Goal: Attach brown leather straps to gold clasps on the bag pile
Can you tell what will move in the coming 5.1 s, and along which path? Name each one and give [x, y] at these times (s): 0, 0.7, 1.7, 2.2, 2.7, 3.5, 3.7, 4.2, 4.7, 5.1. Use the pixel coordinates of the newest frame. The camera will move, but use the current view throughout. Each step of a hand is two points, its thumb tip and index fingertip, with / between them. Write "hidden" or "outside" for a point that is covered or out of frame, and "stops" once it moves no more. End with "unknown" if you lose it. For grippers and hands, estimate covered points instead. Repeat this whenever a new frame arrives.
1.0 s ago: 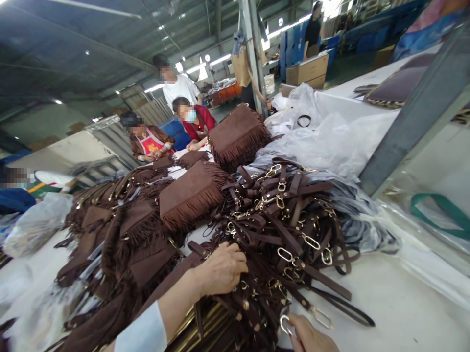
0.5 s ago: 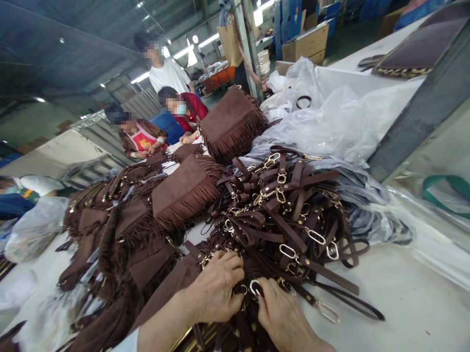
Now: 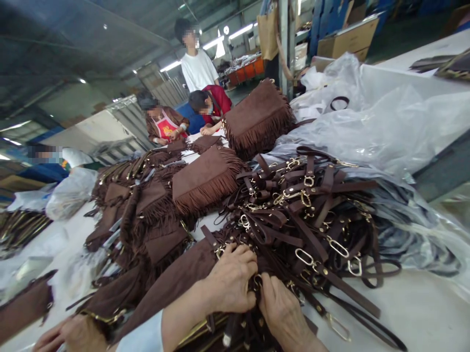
brown leather strap with gold clasp: [259, 284] [260, 283] [260, 280] [261, 279] [259, 276] [264, 285] [265, 291] [255, 278] [258, 277] [253, 272]
left hand: [253, 296]/[253, 283] [255, 292]/[257, 285] [265, 284]/[261, 273] [252, 289]/[257, 282] [250, 282]/[256, 274] [249, 283]/[254, 281] [252, 289]/[253, 283] [248, 279]/[253, 281] [246, 280]/[254, 279] [241, 283]/[250, 277]
right hand: [268, 292]/[261, 275] [270, 294]/[259, 286] unknown

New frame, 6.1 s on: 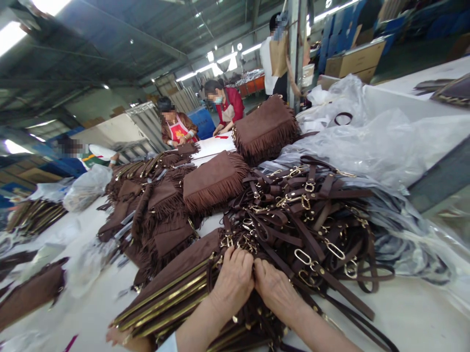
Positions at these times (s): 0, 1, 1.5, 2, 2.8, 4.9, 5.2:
brown leather strap with gold clasp: [254, 268] [250, 264] [251, 265] [253, 265] [249, 263] [257, 279] [257, 279]
left hand: [244, 272]/[254, 267] [247, 270]/[253, 271] [240, 276]/[247, 267] [243, 267]/[245, 261] [244, 266]/[248, 269] unknown
right hand: [265, 275]/[254, 271] [260, 272]/[251, 271] [258, 267]/[254, 270] [259, 268]/[256, 268] [259, 269]/[249, 262] unknown

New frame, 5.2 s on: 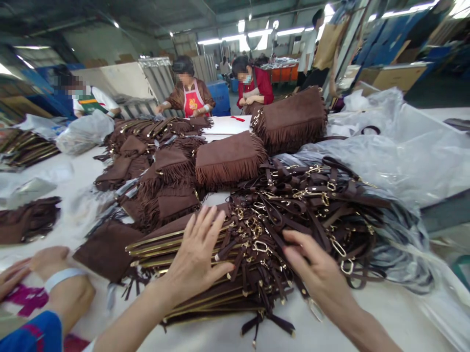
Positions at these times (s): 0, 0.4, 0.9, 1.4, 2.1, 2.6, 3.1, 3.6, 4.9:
brown leather strap with gold clasp: [264, 257] [264, 257] [261, 245] [260, 232] [263, 224] hidden hidden hidden hidden
brown leather strap with gold clasp: [329, 274] [329, 274] [329, 274] [329, 274] [329, 274] [329, 274] [329, 274] [329, 274] [297, 292]
left hand: [224, 257]/[217, 216] [214, 266]/[220, 220] [214, 245]/[220, 212] [213, 245]/[219, 212] [257, 255]/[258, 247] [253, 246]/[258, 243] [251, 244]/[256, 242] [259, 243]/[258, 244] [276, 266]/[277, 273]

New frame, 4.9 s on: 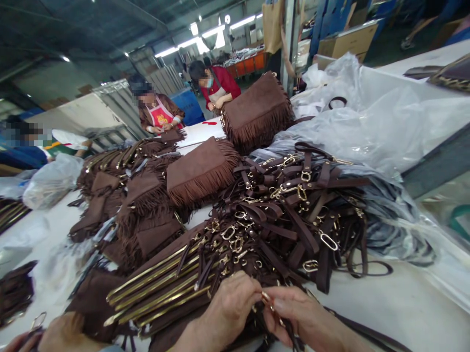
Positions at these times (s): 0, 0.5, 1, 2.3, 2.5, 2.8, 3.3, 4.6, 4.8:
brown leather strap with gold clasp: [283, 321] [262, 269] [246, 259] [273, 269] [273, 269] [273, 269] [273, 269] hidden hidden
dark brown loop strap with gold clasp: [360, 330] [360, 330] [360, 330] [374, 334] [360, 329] [331, 332] [328, 340] [292, 288] [287, 284]
left hand: [258, 292]/[260, 299] [241, 266]/[243, 267] [242, 262]/[244, 267] [245, 272]/[252, 262] [251, 269]/[254, 263] [264, 285]/[272, 272] [292, 330]/[293, 322] [256, 268]/[257, 264] [260, 271]/[260, 260]
right hand: [272, 304]/[262, 317] [263, 271]/[256, 270] [254, 263]/[244, 257] [350, 325]/[339, 308] [344, 319]/[338, 317] [319, 331]/[309, 333] [312, 336]/[307, 342] [275, 279]/[270, 283] [273, 278]/[267, 278]

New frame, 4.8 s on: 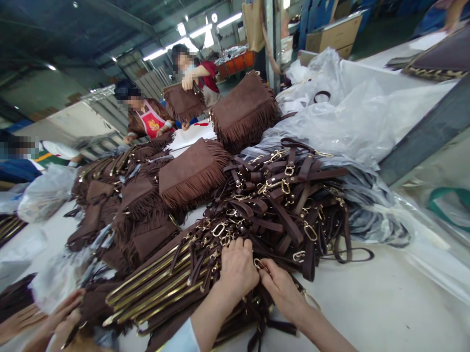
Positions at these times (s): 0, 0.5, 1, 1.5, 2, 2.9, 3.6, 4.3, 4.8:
dark brown loop strap with gold clasp: [264, 271] [261, 266] [259, 261] [259, 261] [252, 258] [247, 254] [254, 258] [244, 248] [245, 256]
left hand: [249, 264]/[250, 253] [244, 263]/[247, 261] [245, 262]/[247, 262] [244, 264]/[248, 259] [240, 263]/[248, 253] [239, 258]/[241, 254] [239, 260]/[243, 256] [236, 268]/[242, 260] [231, 265]/[235, 239]
right hand: [261, 269]/[257, 270] [261, 267]/[256, 265] [260, 265]/[254, 258] [260, 266]/[255, 260] [255, 260]/[250, 257] [252, 259]/[246, 250] [258, 263]/[251, 260] [248, 246]/[242, 244] [256, 255]/[250, 258]

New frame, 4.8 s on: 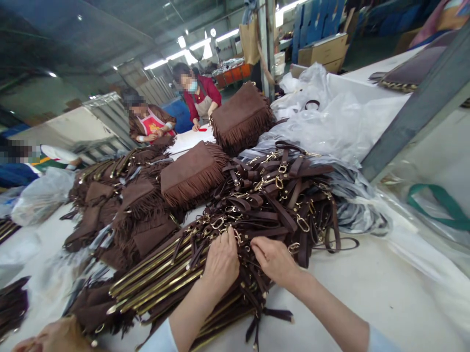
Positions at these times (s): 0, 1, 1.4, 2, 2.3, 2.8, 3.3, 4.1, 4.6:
brown leather strap with gold clasp: hidden [293, 253] [327, 275] [331, 279] stops
dark brown loop strap with gold clasp: hidden hidden hidden [328, 295] [297, 278] [270, 257] [260, 261] [256, 258] [258, 254]
left hand: [231, 254]/[235, 231] [248, 249]/[249, 254] [250, 249]/[250, 254] [251, 251]/[251, 253] [252, 251]/[251, 254] [256, 245]/[252, 257] [250, 249]/[250, 259] [250, 247]/[250, 257] [249, 254]/[249, 254]
right hand: [253, 243]/[249, 247] [285, 250]/[283, 248] [335, 295]/[328, 279] [305, 280]/[304, 286] [288, 279]/[281, 274] [272, 259]/[265, 249] [261, 264]/[254, 259] [261, 263]/[255, 262] [263, 256]/[258, 255]

